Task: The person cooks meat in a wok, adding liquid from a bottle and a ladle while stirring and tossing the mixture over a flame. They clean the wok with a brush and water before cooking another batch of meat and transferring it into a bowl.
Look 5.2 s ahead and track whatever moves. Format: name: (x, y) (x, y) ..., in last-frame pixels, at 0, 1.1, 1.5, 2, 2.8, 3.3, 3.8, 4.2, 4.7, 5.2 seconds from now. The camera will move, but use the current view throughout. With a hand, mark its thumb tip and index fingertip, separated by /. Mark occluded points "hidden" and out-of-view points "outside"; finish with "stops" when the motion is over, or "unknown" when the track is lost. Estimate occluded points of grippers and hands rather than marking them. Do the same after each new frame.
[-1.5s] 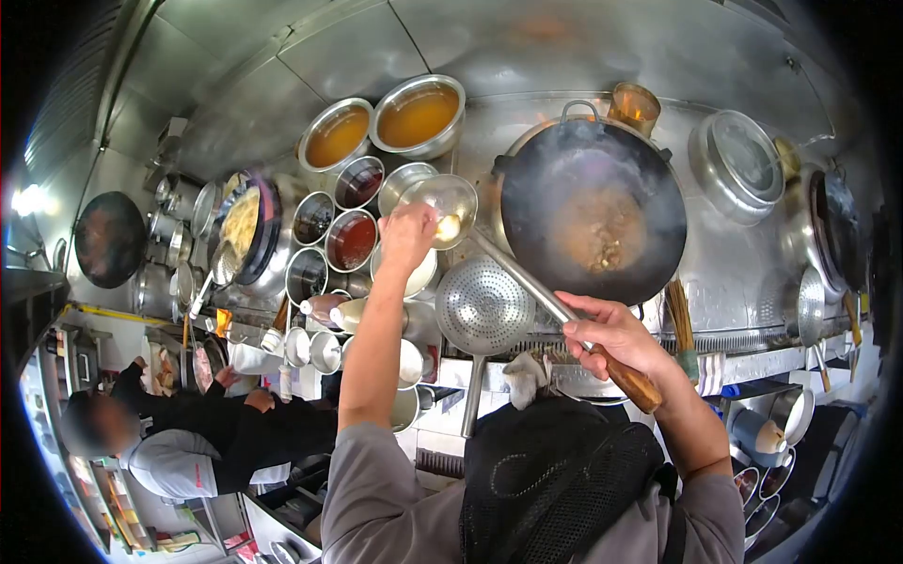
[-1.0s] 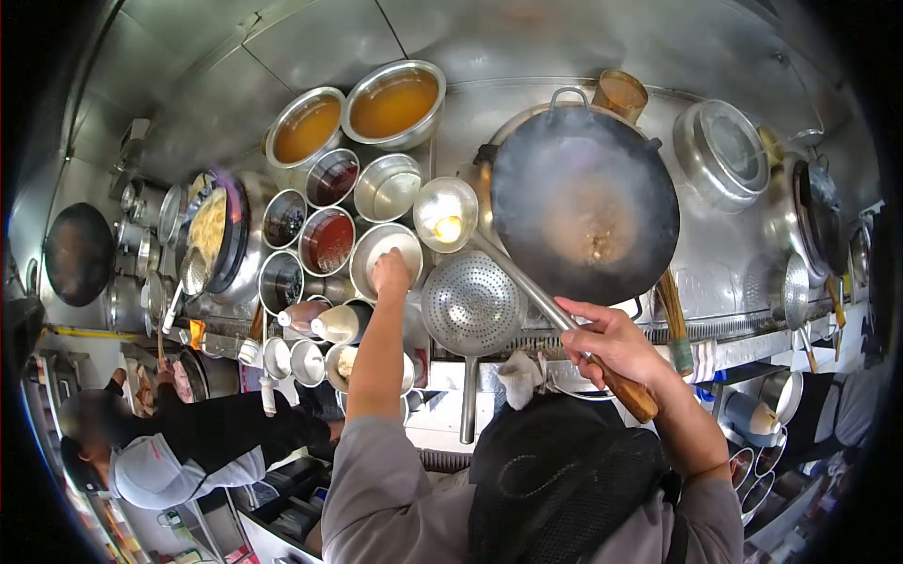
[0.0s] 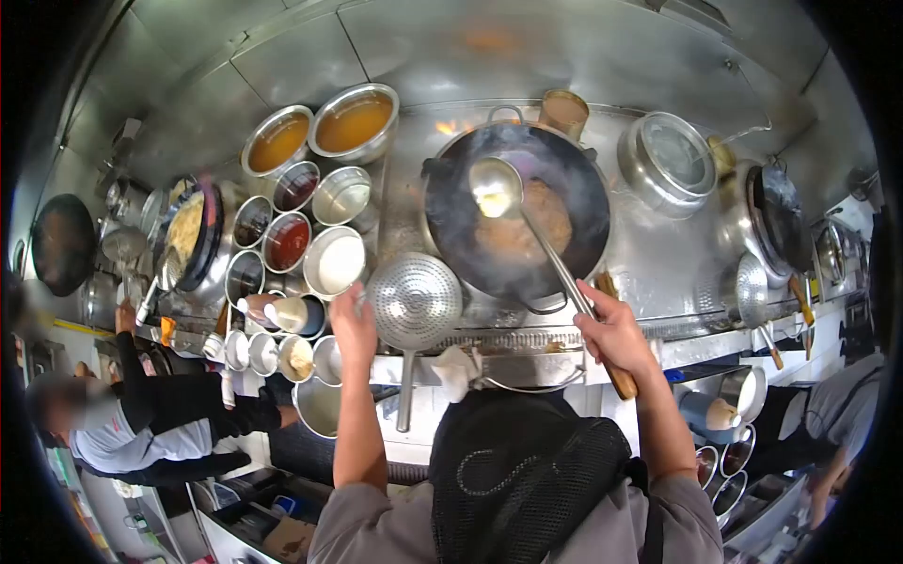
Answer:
long steel ladle with wooden handle: (543, 245) (562, 237) (561, 253) (546, 216) (622, 286) (617, 298) (613, 294) (629, 316) (596, 291) (562, 217)
black wok: (516, 211) (516, 211) (518, 212) (516, 212) (523, 235) (526, 258) (532, 250) (538, 264) (523, 232) (519, 212)
white cloth: (454, 371) (502, 349) (539, 313) (536, 314) (548, 338) (557, 381) (566, 348) (577, 352) (558, 332) (544, 310)
left hand: (363, 301)/(356, 284) (492, 337)/(491, 327) (529, 297)/(538, 297) (540, 299)/(537, 294) (546, 318)/(547, 315) (557, 364)/(557, 356) (561, 333)/(563, 329) (574, 335)/(577, 335) (555, 320)/(554, 314) (551, 293)/(532, 300)
right hand: (580, 314)/(579, 278) (597, 286)/(591, 264) (599, 316)/(597, 291) (586, 266)/(582, 239) (671, 353)/(667, 319) (674, 341)/(662, 314) (671, 334)/(656, 309) (704, 348)/(686, 323) (651, 360)/(651, 330) (616, 283)/(609, 251)

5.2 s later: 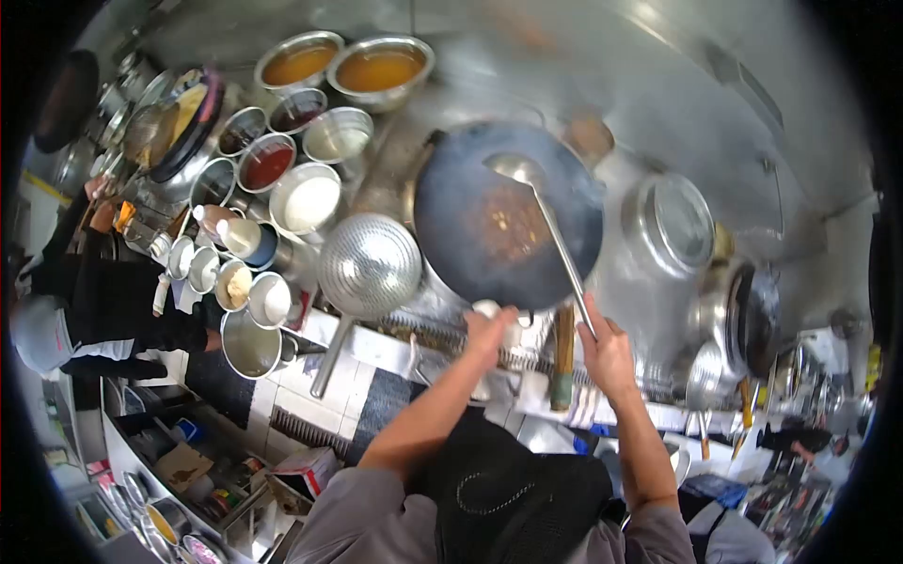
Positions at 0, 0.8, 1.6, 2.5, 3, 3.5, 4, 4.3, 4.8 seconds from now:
long steel ladle with wooden handle: (555, 237) (473, 122) (583, 328) (573, 322) (575, 306) (626, 275) (536, 328) (576, 340) (572, 365)
black wok: (508, 216) (509, 213) (525, 274) (517, 281) (509, 274) (528, 256) (516, 292) (512, 287) (492, 235)
white cloth: (498, 321) (503, 322) (510, 378) (498, 384) (485, 391) (505, 378) (468, 399) (483, 376) (427, 343)
left hand: (511, 308)/(489, 308) (514, 309)/(495, 302) (512, 356)/(513, 355) (504, 361)/(504, 359) (495, 367)/(496, 360) (511, 352)/(512, 343) (482, 378)/(480, 366) (493, 346)/(494, 347) (433, 330)/(427, 302)
right hand: (584, 323)/(589, 289) (515, 203)/(518, 165) (617, 392)/(616, 364) (622, 384)/(617, 354) (605, 385)/(610, 355) (606, 366)/(626, 337) (561, 359)/(546, 363) (599, 370)/(587, 374) (597, 391)/(597, 399)

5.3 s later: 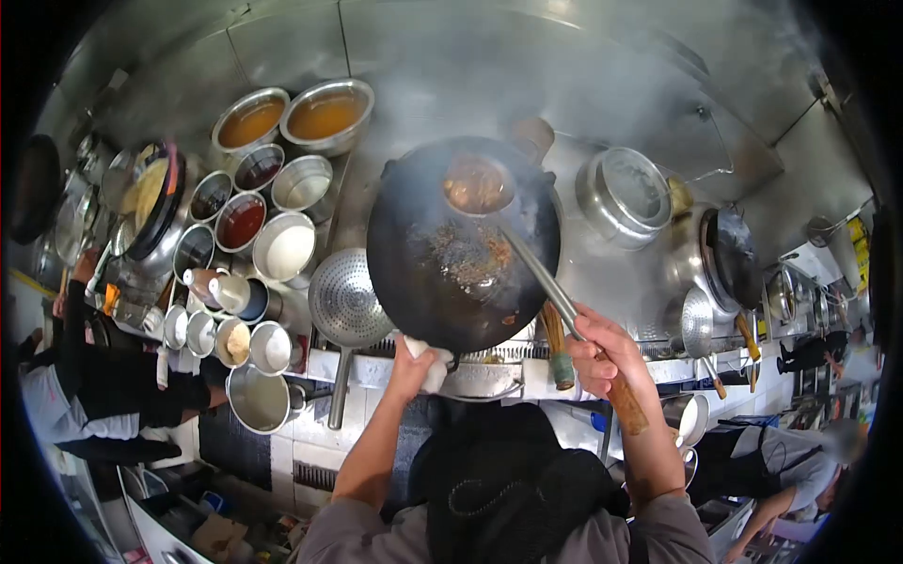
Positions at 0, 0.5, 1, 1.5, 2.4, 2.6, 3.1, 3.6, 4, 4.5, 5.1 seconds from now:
long steel ladle with wooden handle: (536, 268) (561, 307) (580, 294) (576, 309) (547, 310) (540, 335) (547, 282) (551, 343) (571, 274) (562, 278) (423, 538)
black wok: (463, 244) (483, 267) (485, 267) (483, 263) (463, 251) (456, 235) (465, 247) (458, 243) (470, 243) (466, 226) (466, 226)
white cloth: (432, 362) (460, 362) (474, 366) (453, 355) (446, 358) (436, 361) (446, 370) (438, 372) (443, 363) (447, 344) (471, 533)
left hand: (433, 348)/(420, 325) (463, 342)/(466, 339) (471, 337)/(471, 336) (457, 335)/(460, 334) (448, 343)/(445, 332) (440, 354)/(415, 328) (443, 356)/(426, 332) (441, 361)/(418, 336) (442, 349)/(429, 330) (427, 319)/(432, 320) (455, 536)/(453, 536)
right hand: (586, 316)/(563, 304) (605, 346)/(582, 331) (621, 334)/(602, 321) (614, 337)/(599, 335) (594, 359)/(573, 340) (578, 374)/(565, 362) (605, 344)/(577, 321) (584, 371)/(581, 370) (620, 339)/(594, 314) (625, 330)/(593, 306) (494, 502)/(455, 497)

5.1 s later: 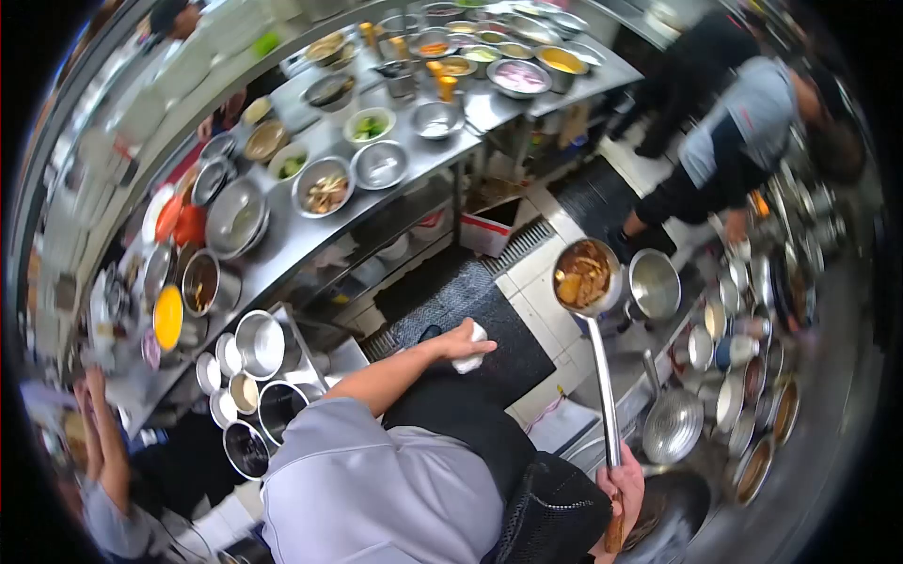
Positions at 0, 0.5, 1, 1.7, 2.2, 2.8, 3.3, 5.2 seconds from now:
long steel ladle with wooden handle: (601, 374) (413, 142) (385, 131) (382, 130) (372, 120) (375, 122) (506, 188) outside
white cloth: (470, 350) (385, 310) (375, 299) (411, 256) (431, 147) (415, 146) (456, 241) (625, 418)
left hand: (496, 345)/(472, 328) (398, 295)/(382, 292) (386, 283)/(374, 281) (420, 232)/(420, 238) (425, 125)/(438, 133) (407, 130)/(415, 132) (473, 239)/(480, 232) (386, 230)/(381, 241)
right hand: (615, 467)/(612, 431) (447, 182)/(444, 169) (392, 166)/(403, 147) (393, 166)/(402, 142) (396, 166)/(397, 136) (396, 166)/(396, 133) (515, 236)/(504, 222) outside

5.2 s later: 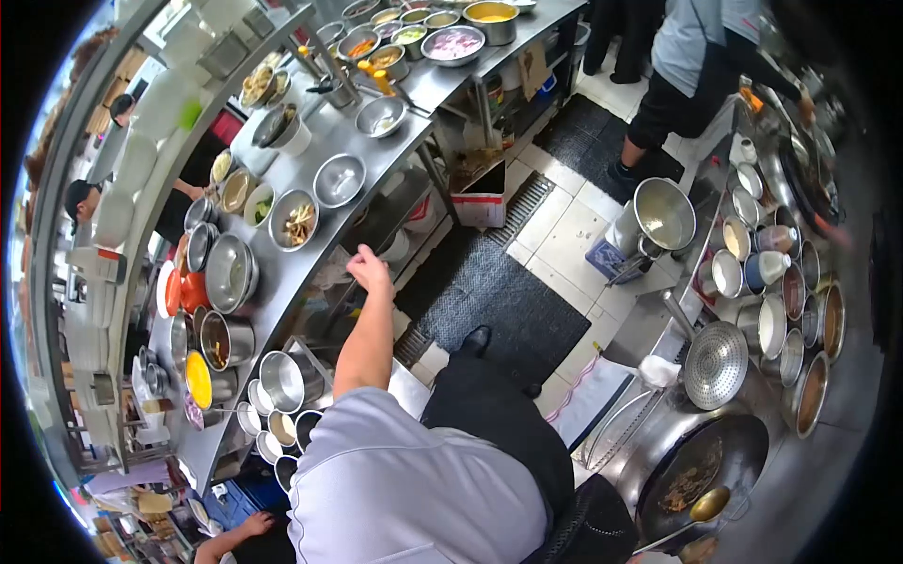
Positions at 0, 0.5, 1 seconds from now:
long steel ladle with wooden handle: (670, 536) (677, 500) (668, 516)
steel bowl of meat and garlic: (293, 220) (307, 242) (691, 430)
left hand: (360, 240)/(360, 252) (312, 257)/(315, 255) (674, 409)/(686, 400)
right hand: (624, 551)/(635, 553) (642, 527)/(653, 521) (623, 527)/(642, 528)

